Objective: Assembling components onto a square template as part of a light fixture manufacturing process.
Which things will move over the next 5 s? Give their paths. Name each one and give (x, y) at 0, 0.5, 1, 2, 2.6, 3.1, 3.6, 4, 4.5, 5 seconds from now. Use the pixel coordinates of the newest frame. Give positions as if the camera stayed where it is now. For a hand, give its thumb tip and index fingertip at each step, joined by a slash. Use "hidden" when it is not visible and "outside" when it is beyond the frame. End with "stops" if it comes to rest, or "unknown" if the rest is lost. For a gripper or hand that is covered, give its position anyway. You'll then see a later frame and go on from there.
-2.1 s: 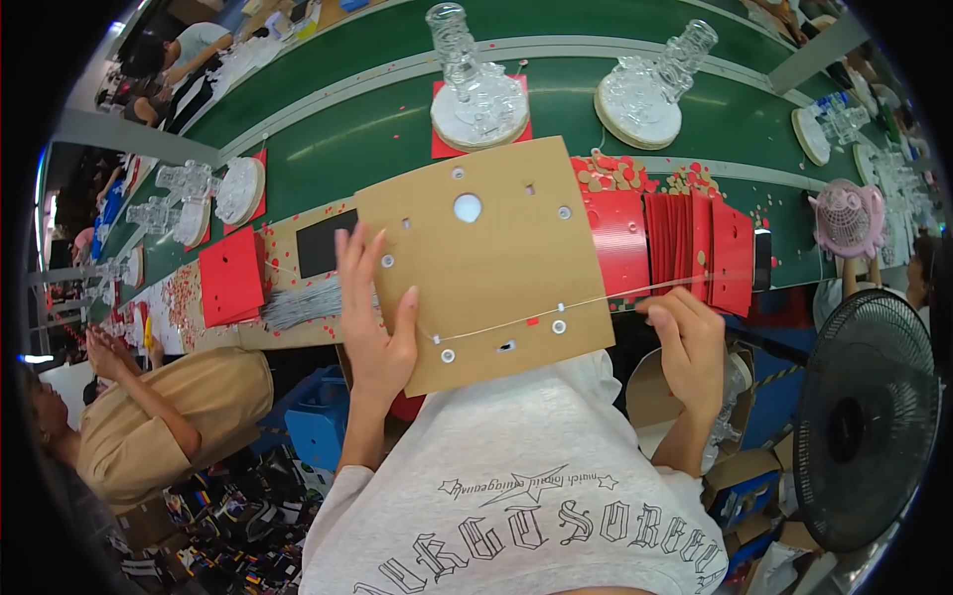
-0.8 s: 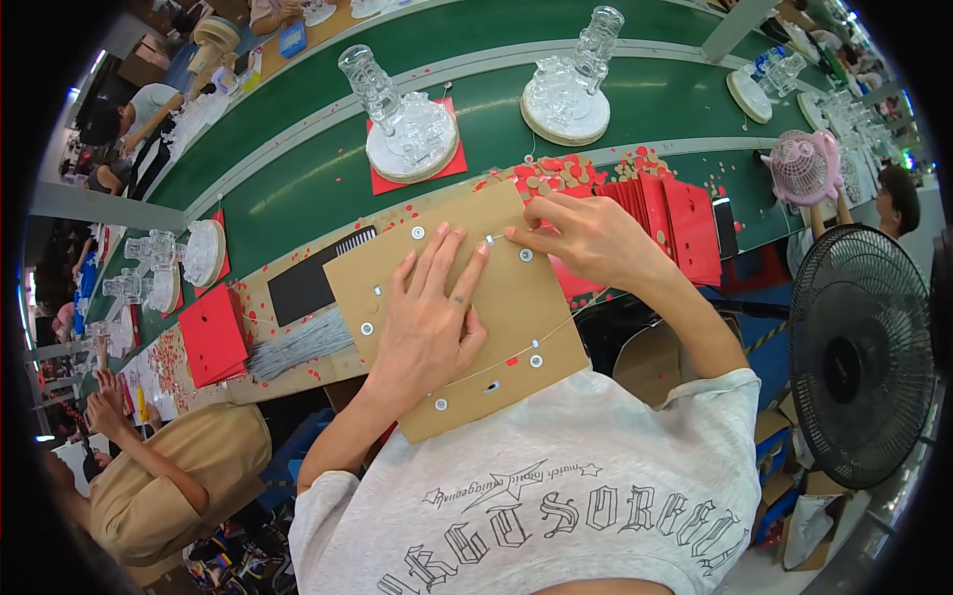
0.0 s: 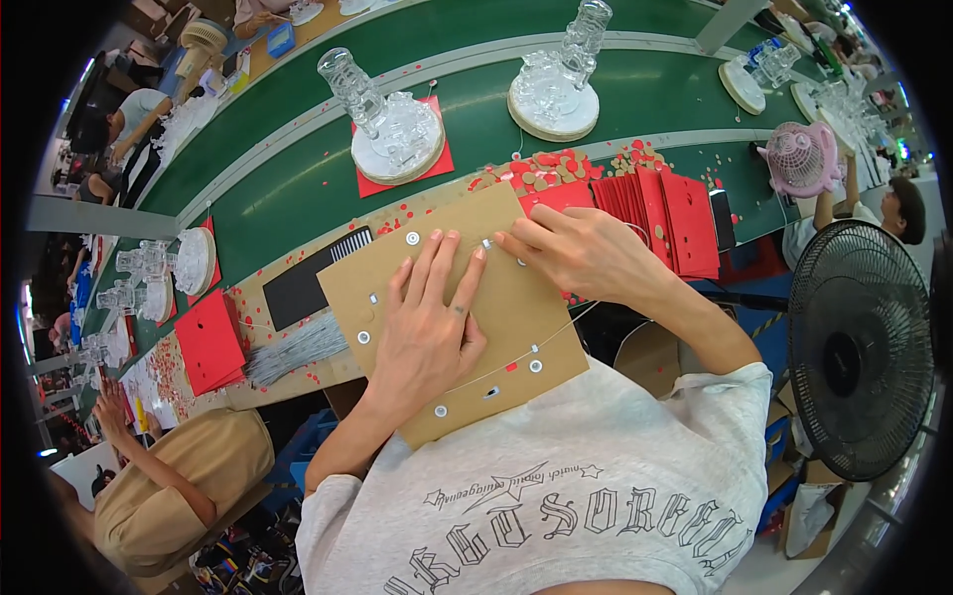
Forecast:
square template, brown on one side and red on the other: (456, 311) (460, 312) (464, 311) (490, 303) (499, 300) (505, 296) (513, 289) (522, 283) (518, 278) (511, 267)
thin silver twist-tie wire: (584, 311) (589, 310) (594, 304) (575, 233) (595, 240) (611, 288) (610, 297) (605, 304) (603, 259) (585, 253)
left hand: (461, 319)/(475, 252) (461, 322)/(488, 253) (469, 320)/(483, 243) (425, 270)/(417, 276) (420, 266)/(372, 211) (433, 267)/(388, 206) (443, 266)/(409, 203) (454, 259)/(416, 195) (433, 251)/(433, 246) (420, 255)/(420, 260)
right hand: (532, 255)/(528, 236) (548, 255)/(518, 233) (557, 247)/(536, 229) (482, 269)/(450, 255) (489, 273)/(447, 253) (502, 264)/(461, 252) (498, 263)/(464, 252) (501, 259)/(470, 248) (584, 292)/(604, 259) (579, 297)/(586, 259)

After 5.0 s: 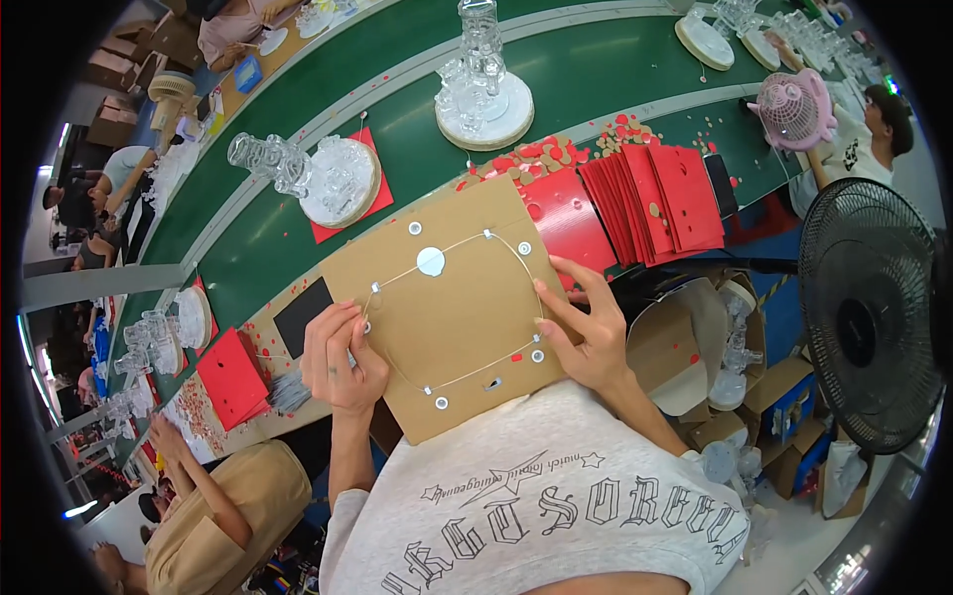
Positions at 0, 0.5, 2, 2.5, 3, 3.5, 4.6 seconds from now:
square template, brown on one side and red on the other: (450, 308) (461, 309) (451, 330) (451, 337) (447, 338) (452, 336) (458, 326)
thin silver twist-tie wire: (532, 278) (509, 357) (477, 395) (476, 401) (477, 401) (477, 399) (484, 387)
left hand: (354, 313)/(353, 319) (368, 326)/(366, 329) (403, 284)/(395, 278) (408, 285)/(400, 281) (398, 286)/(389, 282) (427, 310)/(418, 289) (403, 302)/(424, 272)
right hand: (537, 322)/(536, 282) (433, 277)/(395, 215) (445, 266)/(423, 263) (434, 278)/(430, 270) (424, 273)/(417, 267) (425, 269)/(423, 260) (438, 273)/(445, 260)

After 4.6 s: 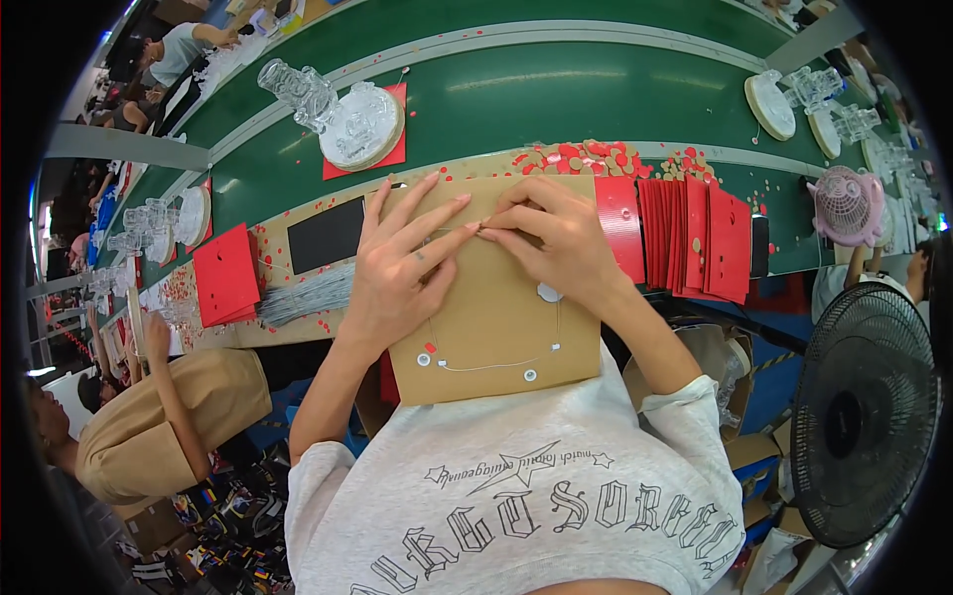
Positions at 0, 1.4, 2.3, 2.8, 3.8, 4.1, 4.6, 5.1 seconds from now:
square template, brown on one side and red on the other: (491, 293) (502, 280) (522, 296) (536, 295) (517, 272) (512, 240) (442, 39) (520, 96)
thin silver twist-tie wire: (499, 364) (529, 339) (546, 344) (541, 344) (525, 330) (523, 310) hidden hidden
left hand: (441, 251)/(475, 227) (446, 231)/(467, 149) (478, 233)/(493, 160) (484, 244)/(504, 183) (470, 232)/(497, 193) (458, 192)/(488, 162) (264, 200)/(268, 176) (277, 224)/(282, 208)
right hand: (489, 233)/(501, 223) (516, 188)/(550, 177) (522, 205)/(534, 230) (547, 228)/(552, 219) (597, 193)/(589, 172) (527, 231)/(524, 201) (512, 91)/(504, 52) (515, 79)/(520, 78)

